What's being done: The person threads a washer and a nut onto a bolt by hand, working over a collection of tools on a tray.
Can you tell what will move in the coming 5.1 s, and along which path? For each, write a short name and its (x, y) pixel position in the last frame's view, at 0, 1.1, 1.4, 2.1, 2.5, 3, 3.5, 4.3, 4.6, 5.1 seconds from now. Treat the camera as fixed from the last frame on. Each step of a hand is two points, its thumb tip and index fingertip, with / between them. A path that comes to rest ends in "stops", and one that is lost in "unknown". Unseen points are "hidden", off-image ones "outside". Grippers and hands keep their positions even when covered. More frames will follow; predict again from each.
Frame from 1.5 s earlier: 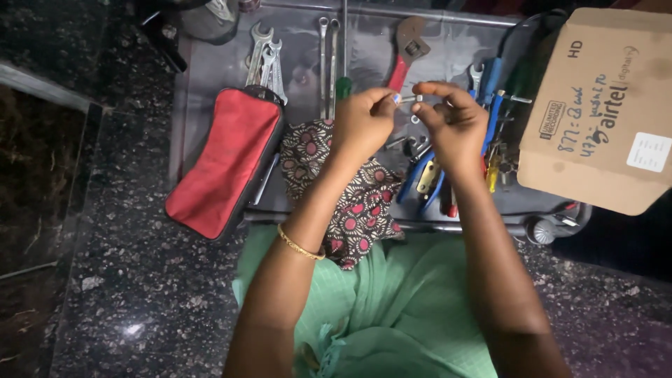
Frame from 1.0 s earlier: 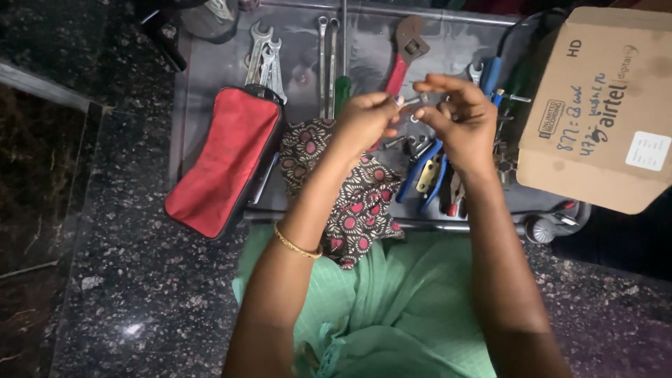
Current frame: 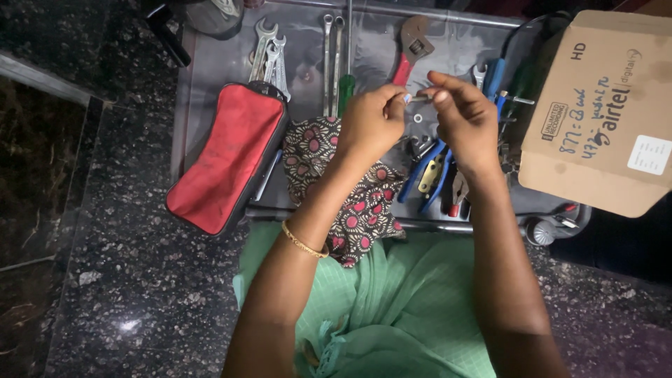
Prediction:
silver bolt: (417, 99) (418, 102) (420, 102) (420, 111) (427, 115) (415, 104) (416, 107) (431, 111) (436, 114) (426, 109)
silver hex nut: hidden (431, 102) (431, 102) hidden hidden hidden (427, 107) (440, 113) stops
left hand: (402, 96)/(405, 92) (402, 97)/(405, 93) (404, 98)/(406, 94) (410, 107)/(412, 103) (417, 111)/(421, 107) (402, 105)/(403, 101) (400, 100)/(403, 107) (413, 113)/(419, 105) (416, 116)/(425, 109) (414, 107)/(420, 103)
right hand: (436, 95)/(432, 81) (421, 111)/(426, 93) (423, 111)/(431, 91) (429, 108)/(431, 114) (441, 93)/(438, 129) (423, 106)/(419, 97) (420, 117)/(429, 90) (443, 94)/(435, 119) (453, 89)/(439, 131) (438, 112)/(438, 122)

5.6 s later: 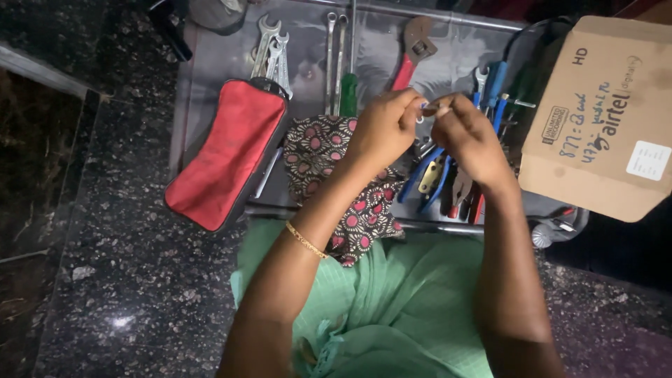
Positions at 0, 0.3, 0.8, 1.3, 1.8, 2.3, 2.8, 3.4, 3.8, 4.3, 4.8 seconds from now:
silver hex nut: (444, 113) (442, 113) (440, 106) (437, 105) (435, 103) (432, 101) (430, 100) (427, 101) (426, 105) (424, 110) (424, 105)
right hand: (448, 102)/(436, 120) (459, 95)/(439, 127) (450, 101)/(441, 104) (446, 103)/(442, 100) (434, 114)/(438, 112) (437, 102)/(436, 101) (423, 109)/(431, 117) (427, 111)/(436, 112) (431, 103)/(435, 110) (432, 95)/(424, 123) (426, 110)/(427, 113)

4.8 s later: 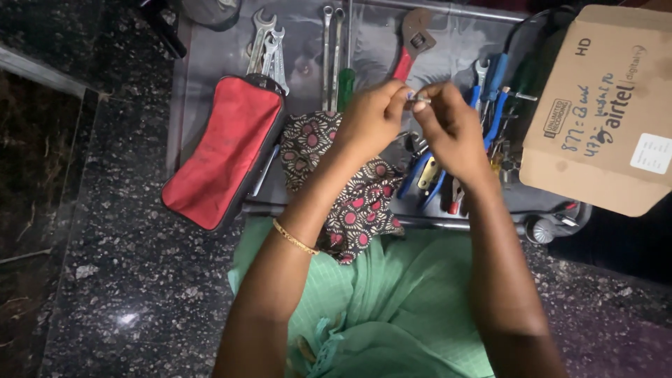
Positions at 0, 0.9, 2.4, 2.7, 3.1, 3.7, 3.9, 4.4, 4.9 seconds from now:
silver hex nut: (420, 99) (425, 101) (426, 102) (423, 100) (421, 102) (434, 104) (429, 99) (430, 108) (420, 97)
left hand: (406, 91)/(408, 89) (406, 101)/(410, 91) (409, 102)/(415, 91) (407, 101)/(412, 91) (411, 100)/(417, 89) (416, 109)/(420, 91) (413, 103)/(417, 87) (418, 106)/(421, 92) (407, 98)/(410, 86)
right hand: (422, 104)/(424, 108) (432, 96)/(428, 99) (438, 97)/(434, 108) (427, 104)/(431, 100) (431, 99)/(433, 101) (444, 95)/(440, 110) (434, 104)/(441, 96) (442, 93)/(428, 114) (426, 101)/(431, 92)

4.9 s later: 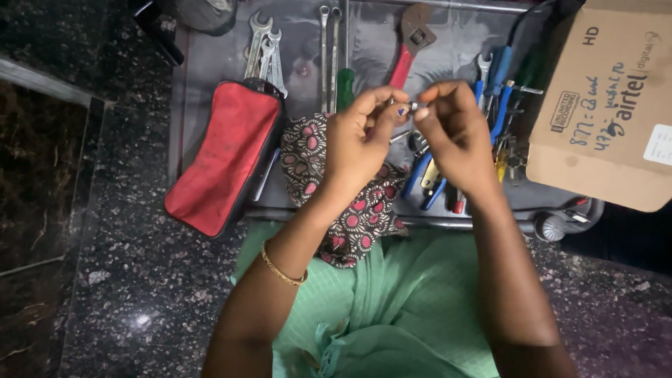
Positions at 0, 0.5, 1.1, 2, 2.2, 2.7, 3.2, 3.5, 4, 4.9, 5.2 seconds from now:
silver bolt: (410, 106) (415, 109) stops
left hand: (400, 107)/(403, 95) (408, 117)/(412, 96) (404, 116)/(406, 94) (406, 114)/(408, 94) (407, 115)/(409, 94) (405, 112)/(408, 93) (407, 114)/(409, 93) stops
right hand: (420, 110)/(425, 100) (427, 113)/(424, 114) (426, 117)/(433, 102) (421, 120)/(435, 97) (441, 99)/(434, 94) (432, 109)/(434, 99) (425, 120)/(434, 101) (426, 109)/(433, 100) (421, 118)/(430, 105) (424, 120)/(429, 109) (436, 109)/(439, 97)

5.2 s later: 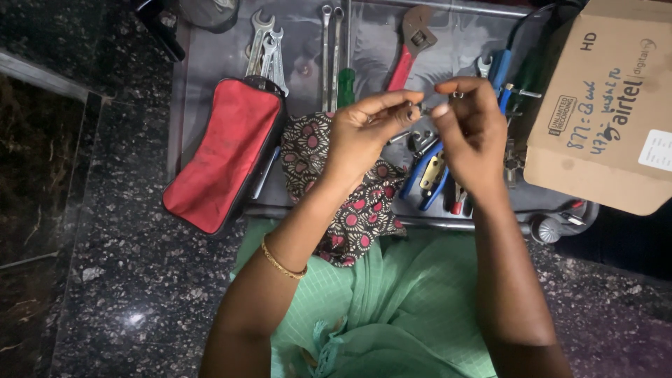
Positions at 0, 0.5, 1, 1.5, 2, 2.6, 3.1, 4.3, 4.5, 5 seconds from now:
silver bolt: (425, 109) (426, 112) (428, 114) (427, 112) (430, 111) (431, 110) (429, 110) (391, 116) (389, 120) (389, 126)
red-handled adjustable wrench: (405, 62) (405, 62) (405, 62) (405, 62) (405, 62) (405, 62) (405, 62) (405, 62) (407, 59) (433, 61)
left hand: (413, 115)/(416, 94) (411, 112)/(414, 93) (413, 113)/(416, 94) (417, 120)/(423, 96) (415, 120)/(418, 94) (418, 122)/(420, 97) (418, 122)/(418, 96) (381, 103)/(381, 106) (381, 105)/(382, 109) (383, 111)/(382, 112)
right hand: (440, 109)/(444, 96) (421, 121)/(434, 105) (419, 117)/(431, 104) (433, 115)/(432, 126) (421, 120)/(430, 101) (429, 112)/(430, 108) (427, 110)/(431, 104) (408, 95)/(394, 76) (411, 94)/(390, 75) (428, 84)/(418, 59)

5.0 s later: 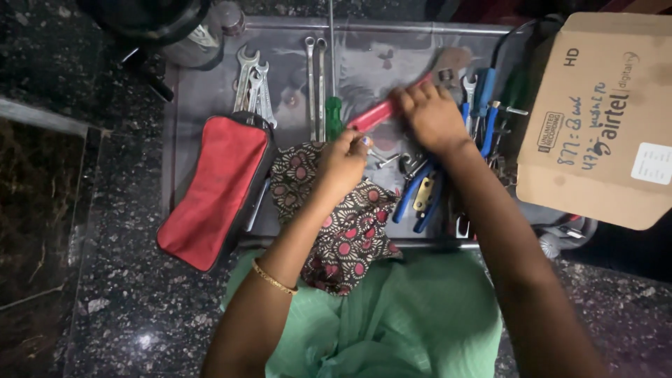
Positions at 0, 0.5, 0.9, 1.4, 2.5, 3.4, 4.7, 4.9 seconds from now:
silver bolt: (374, 154) (375, 156) (381, 155) (393, 145) hidden (400, 126) (410, 132) (413, 132)
silver hex nut: hidden hidden hidden hidden (450, 143) (418, 131) (419, 127) (422, 127)
red-handled adjustable wrench: (412, 91) (424, 55) (421, 44) stops
left hand: (367, 141)/(367, 141) (369, 141)/(366, 140) (369, 151)/(369, 146) (378, 153)/(376, 140) (380, 152)/(378, 147) (386, 133)/(395, 120) (396, 140)/(399, 133) (400, 140)/(403, 134)
right hand: (411, 111)/(399, 88) (408, 65)/(412, 43) (407, 56)/(410, 26) (419, 156)/(416, 133) (459, 142)/(459, 120) (428, 135)/(427, 117) (424, 135)/(426, 123) (429, 134)/(430, 124)

